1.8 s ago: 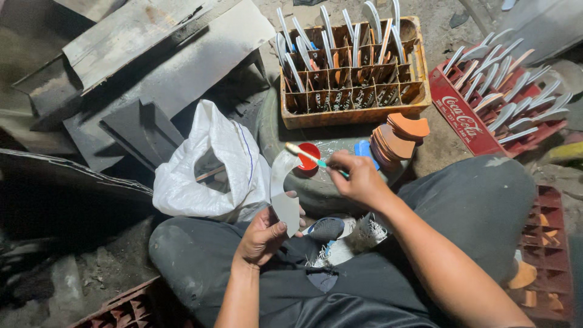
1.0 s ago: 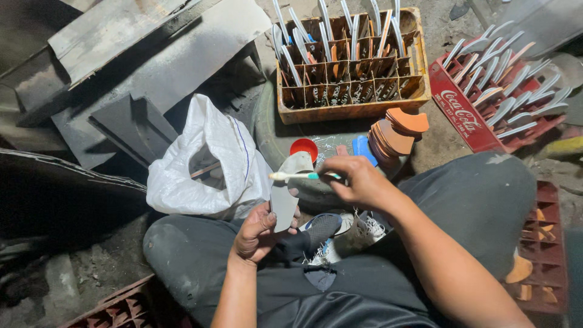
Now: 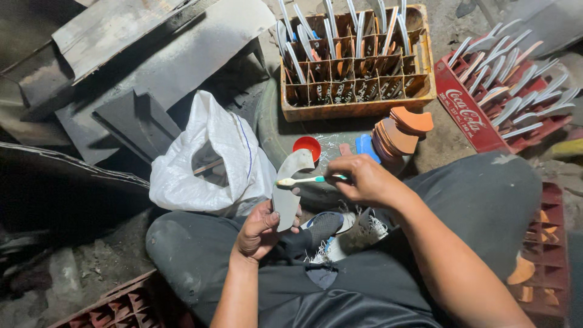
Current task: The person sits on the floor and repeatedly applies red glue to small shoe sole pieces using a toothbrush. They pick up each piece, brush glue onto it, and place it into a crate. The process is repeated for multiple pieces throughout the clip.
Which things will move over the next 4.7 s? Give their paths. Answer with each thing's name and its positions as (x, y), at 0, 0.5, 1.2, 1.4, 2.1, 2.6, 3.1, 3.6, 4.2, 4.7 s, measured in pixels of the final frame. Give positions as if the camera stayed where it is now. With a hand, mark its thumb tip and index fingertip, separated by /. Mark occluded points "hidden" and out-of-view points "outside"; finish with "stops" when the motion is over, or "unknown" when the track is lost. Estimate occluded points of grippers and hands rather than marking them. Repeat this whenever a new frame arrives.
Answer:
green and white toothbrush: (312, 179) (312, 174) (312, 157) (309, 159) (322, 156) (326, 152) (324, 160) (322, 169) (326, 158) (325, 155)
gray curved sole piece: (283, 190) (283, 185) (274, 181) (267, 176) (283, 182) (281, 183) (281, 181) (288, 185) (295, 191) (300, 193)
left hand: (277, 215)/(294, 199) (283, 220)/(297, 196) (283, 216)/(289, 186) (280, 212)/(284, 183) (280, 215)/(274, 187) (280, 214)/(274, 185) (279, 210)/(273, 185) (275, 213)/(277, 188) (276, 215)/(282, 191) (277, 217)/(286, 194)
right hand: (337, 185)/(331, 176) (332, 180)/(329, 172) (325, 166)/(326, 161) (323, 169)/(324, 165) (335, 163)/(334, 157) (336, 157)/(338, 156) (356, 178)/(353, 174) (340, 174)/(333, 165) (346, 167)/(341, 159) (346, 166)/(339, 158)

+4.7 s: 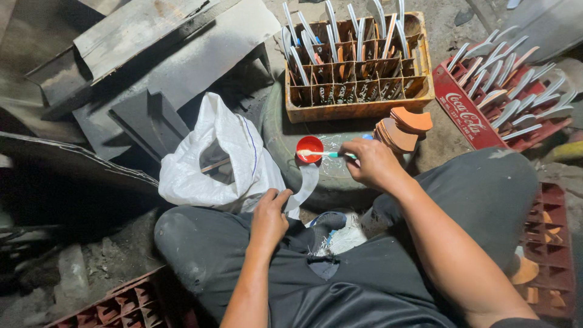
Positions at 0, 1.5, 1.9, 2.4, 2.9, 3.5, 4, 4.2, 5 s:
green and white toothbrush: (328, 154) (320, 176) (321, 187) (325, 182) (319, 181) (320, 185) (330, 153) (328, 159) (409, 86)
gray curved sole piece: (304, 191) (294, 186) (288, 183) (289, 184) (294, 187) (295, 184) (303, 187) (306, 188) (247, 122)
left hand: (281, 215)/(290, 192) (280, 212)/(282, 188) (279, 210)/(280, 185) (281, 211)/(280, 186) (284, 212)/(284, 187) (285, 212)/(284, 187) (284, 213)/(289, 188) (284, 214)/(291, 189) (256, 154)/(248, 131)
right hand: (349, 164)/(342, 157) (344, 184)/(335, 176) (343, 191)/(334, 182) (346, 188)/(340, 180) (342, 187)/(335, 180) (342, 190)/(336, 182) (347, 164)/(343, 156) (349, 166)/(343, 158) (419, 101)/(417, 94)

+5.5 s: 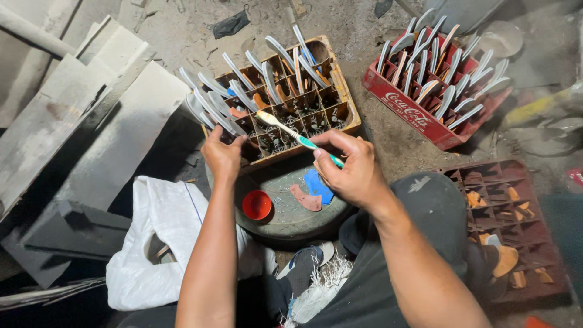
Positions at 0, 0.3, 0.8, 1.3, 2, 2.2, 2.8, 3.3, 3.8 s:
green and white toothbrush: (300, 138) (297, 139) (303, 138) (309, 133) (293, 146) (277, 175) (275, 195) (279, 191) (291, 209)
gray curved sole piece: (213, 113) (220, 112) (232, 122) stops
pink curved sole piece: (305, 200) (305, 200) (305, 200) (305, 200) (307, 203) (285, 247) (222, 253) (220, 249) (221, 242)
left hand: (244, 136)/(230, 124) (249, 135)/(232, 127) (261, 187)/(252, 183) (308, 200)/(300, 206) (311, 199)/(304, 206) (287, 248)/(284, 253) (205, 250)/(226, 250) (206, 245)/(224, 242) (207, 239)/(224, 232)
right hand: (318, 152)/(314, 143) (313, 153)/(309, 144) (319, 153)/(315, 143) (325, 149)/(322, 139) (311, 154)/(306, 146) (294, 179)/(290, 173) (290, 196)/(280, 190) (291, 192)/(290, 188) (307, 207)/(303, 204)

